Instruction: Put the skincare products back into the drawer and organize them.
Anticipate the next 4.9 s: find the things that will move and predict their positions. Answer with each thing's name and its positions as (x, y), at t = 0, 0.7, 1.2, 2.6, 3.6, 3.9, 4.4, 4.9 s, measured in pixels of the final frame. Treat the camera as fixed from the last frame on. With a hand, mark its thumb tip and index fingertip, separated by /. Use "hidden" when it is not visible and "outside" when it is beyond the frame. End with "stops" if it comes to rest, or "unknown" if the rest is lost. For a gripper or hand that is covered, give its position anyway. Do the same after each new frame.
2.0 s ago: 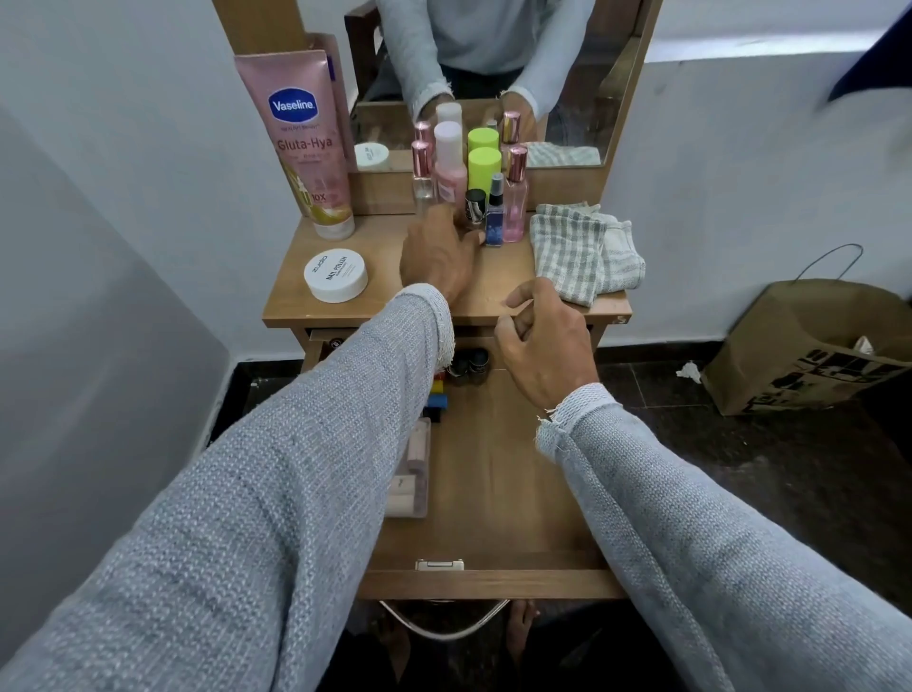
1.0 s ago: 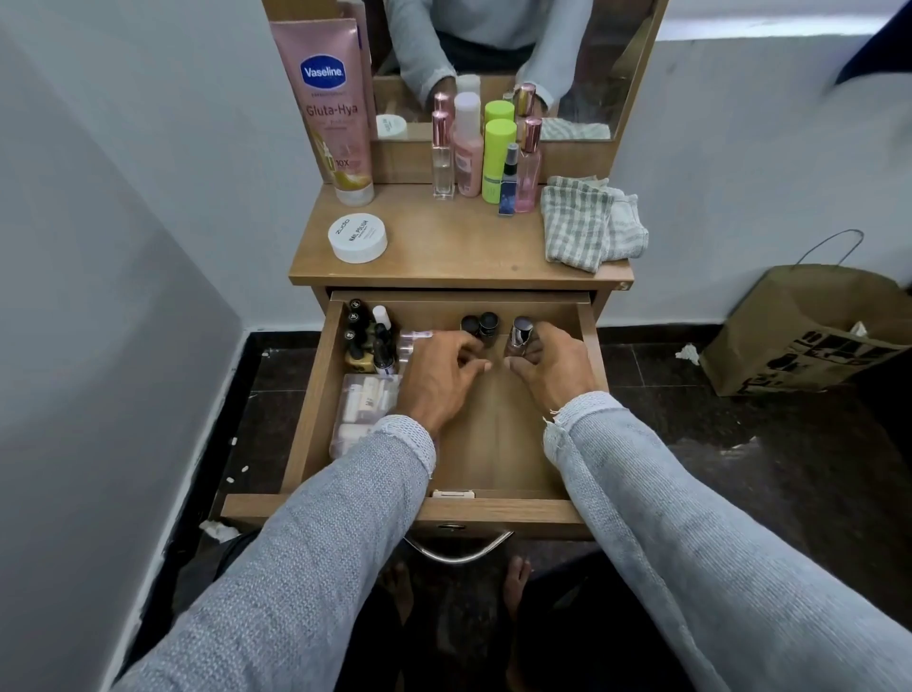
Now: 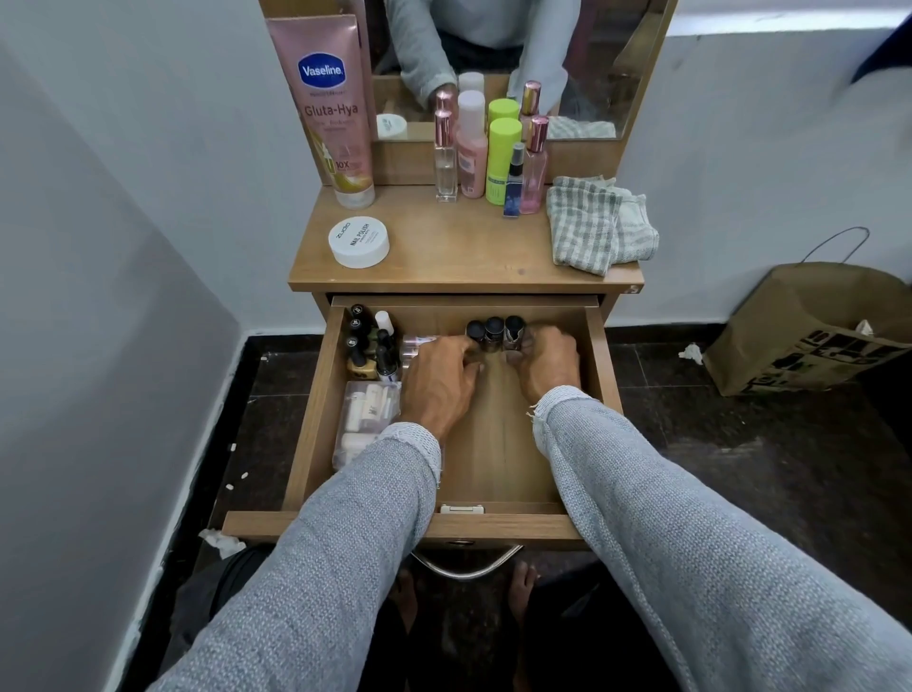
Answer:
small blue spray bottle: (513, 185) (513, 185) (514, 181) (537, 340) (531, 334) stops
left hand: (479, 360)/(478, 342) (495, 253)/(484, 260) (534, 193)/(503, 199) (478, 377)/(477, 361) (468, 370)/(472, 356) stops
right hand: (511, 355)/(519, 351) (533, 321)/(545, 306) (535, 299)/(543, 291) (542, 357)/(544, 348) (549, 353)/(540, 348) (548, 352)/(539, 348) stops

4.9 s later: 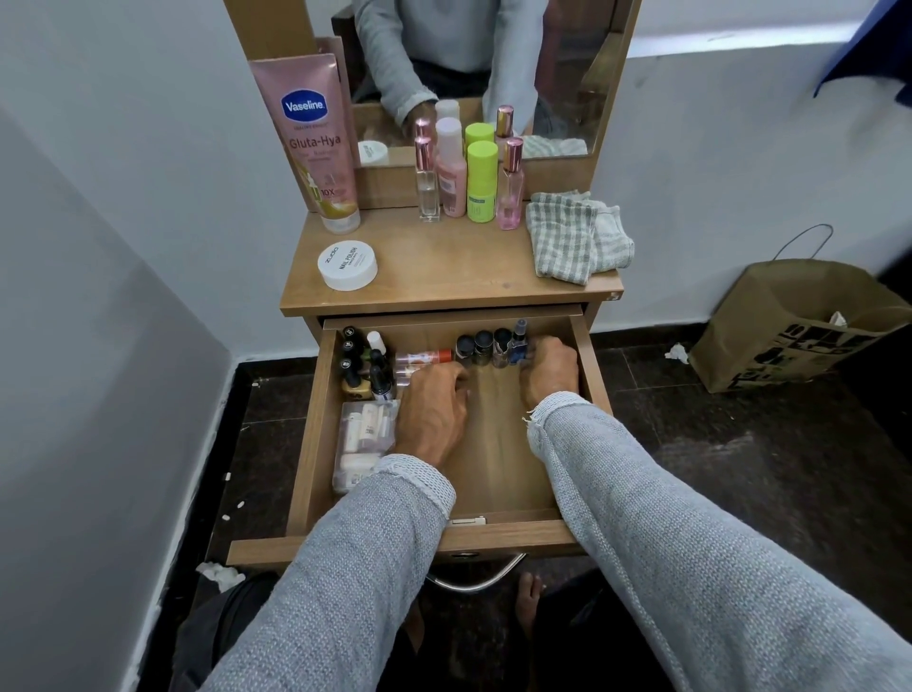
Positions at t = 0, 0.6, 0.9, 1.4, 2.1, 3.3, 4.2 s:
lime green bottle: (482, 181) (482, 181) (482, 181) (473, 155) (463, 159) (545, 348) (542, 342)
right hand: (531, 364)/(525, 359) (517, 371)/(538, 345) (498, 352)/(515, 343) (475, 191)/(479, 149) (455, 200)/(463, 162) (544, 335)/(556, 314) (566, 355)/(559, 326)

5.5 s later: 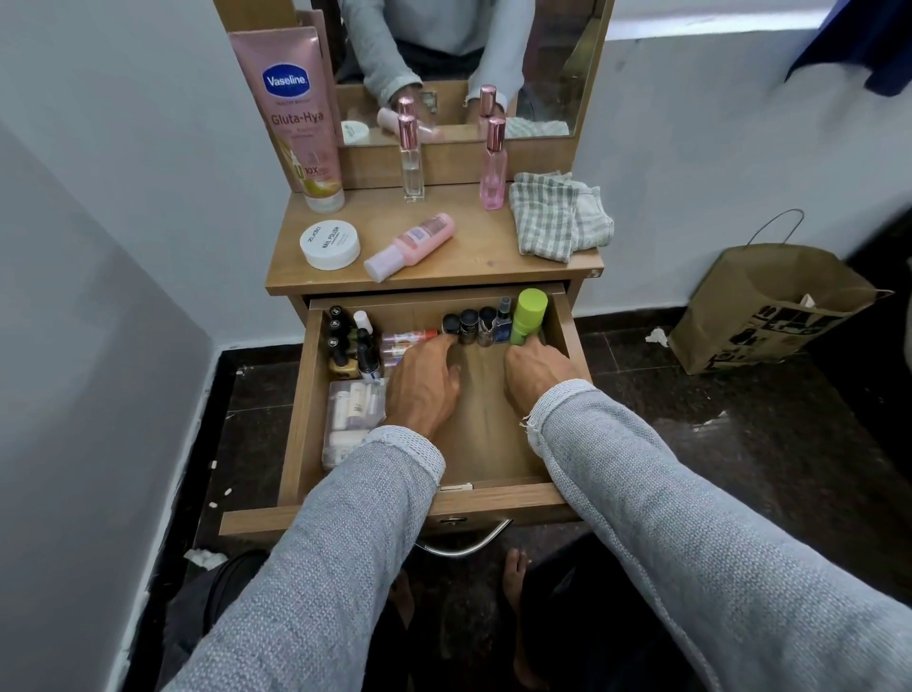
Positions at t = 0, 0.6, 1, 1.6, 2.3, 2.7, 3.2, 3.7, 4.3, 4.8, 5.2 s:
pink bottle with white cap: (410, 245) (410, 245) (410, 245) (410, 245) (410, 245) (410, 245) (402, 252) (400, 197) stops
left hand: (456, 363)/(453, 333) (455, 362)/(454, 332) (445, 362)/(452, 331) (447, 361)/(455, 338) (448, 356)/(459, 345) (442, 342)/(445, 333) stops
right hand: (523, 371)/(521, 362) (520, 371)/(518, 361) (495, 375)/(479, 357) (473, 373)/(466, 347) (461, 373)/(457, 349) (455, 327)/(462, 327) (417, 281)/(391, 225) (386, 197)/(398, 181) (399, 239)/(404, 207) (412, 253)/(426, 200) (499, 176)/(524, 157)

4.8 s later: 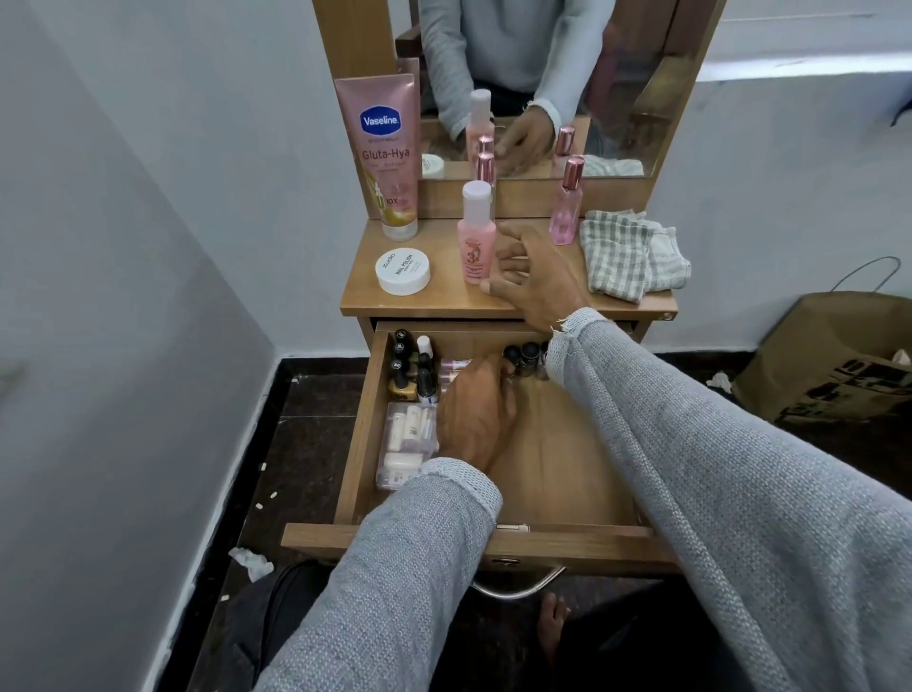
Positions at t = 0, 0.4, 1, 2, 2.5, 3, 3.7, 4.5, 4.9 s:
pink perfume bottle with metallic cap: (566, 203) (566, 203) (564, 202) (517, 400) (513, 415) (512, 421) (513, 416) (512, 415) (515, 426)
left hand: (504, 379)/(509, 366) (508, 376)/(512, 365) (509, 374)/(513, 360) (476, 373)/(484, 367) (504, 398)/(503, 393) (501, 408)/(505, 398) (498, 406)/(504, 395) (498, 398)/(505, 391) (497, 375)/(500, 370)
right hand: (481, 284)/(498, 234) (574, 215)/(601, 197) (568, 209)/(582, 161) (520, 398)/(518, 360) (516, 410)/(519, 374) (515, 412)/(505, 392) (514, 409)/(508, 403) (513, 398)/(520, 374) (537, 276)/(538, 281)

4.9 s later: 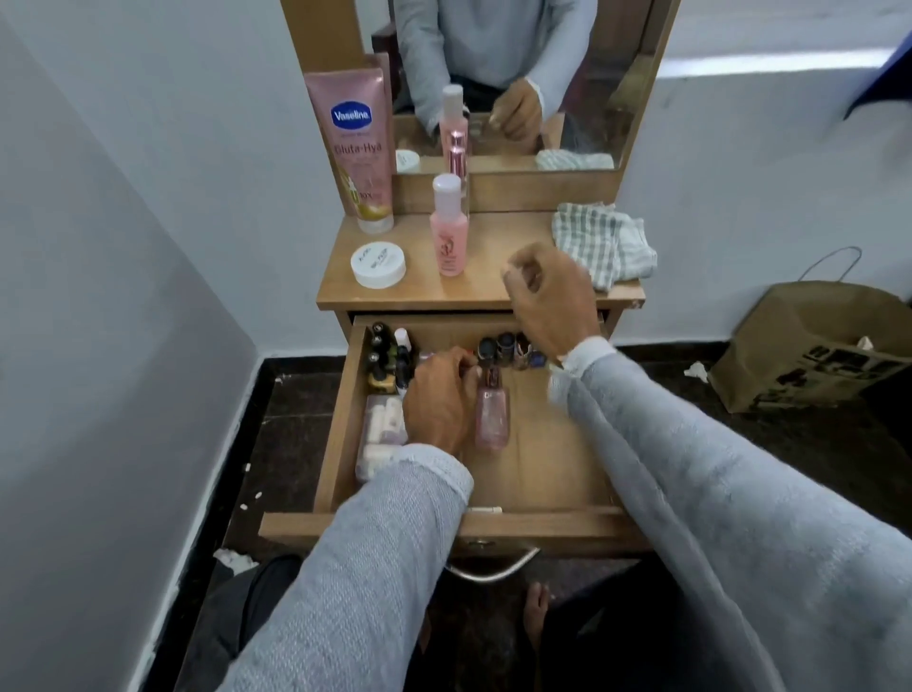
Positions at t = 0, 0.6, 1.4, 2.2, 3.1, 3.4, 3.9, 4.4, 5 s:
clear perfume bottle with metallic cap: (457, 166) (460, 171) (522, 220) (525, 386) (523, 407) stops
left hand: (473, 366)/(476, 361) (480, 358)/(478, 350) (478, 362)/(479, 348) (531, 387)/(518, 378) (512, 413)/(516, 387) (528, 438)/(515, 389) (531, 446)/(509, 391) stops
right hand: (509, 268)/(510, 273) (459, 184)/(455, 144) (519, 211)/(534, 166) (530, 383)/(533, 336) (513, 412)/(525, 362) (517, 410)/(525, 368) (518, 408)/(526, 370) (519, 408)/(518, 384) (521, 410)/(520, 393)

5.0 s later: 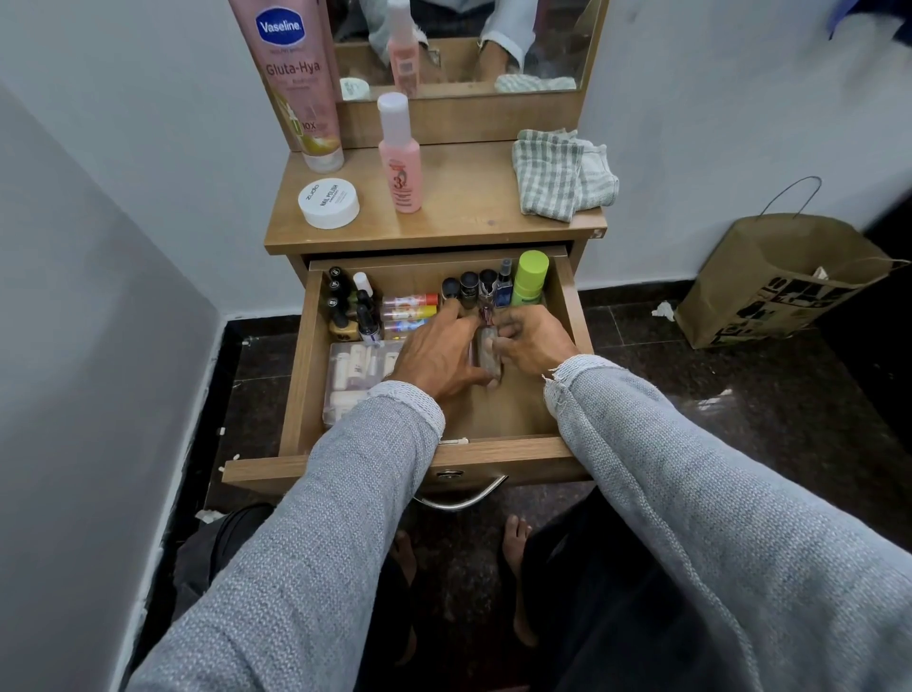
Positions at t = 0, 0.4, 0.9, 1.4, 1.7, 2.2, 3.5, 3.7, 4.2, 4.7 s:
pink bottle with white cap: (399, 154) (399, 154) (399, 154) (399, 154) (399, 154) (399, 154) (530, 347) (518, 365) (514, 368) (515, 354)
left hand: (499, 383)/(478, 325) (476, 394)/(459, 324) (475, 385)/(459, 324) (475, 386)/(458, 325) (481, 376)/(457, 318) (416, 244)/(411, 229) (448, 346)/(451, 337) (447, 345)/(448, 334) (447, 347)/(448, 331) (458, 379)/(448, 334)
right hand: (488, 348)/(487, 332) (482, 387)/(492, 318) (486, 385)/(484, 323) (486, 385)/(484, 320) (478, 388)/(488, 314) (418, 191)/(442, 139) (529, 330)/(522, 296) (536, 324)/(530, 303) (533, 392)/(510, 346) (539, 389)/(516, 352)

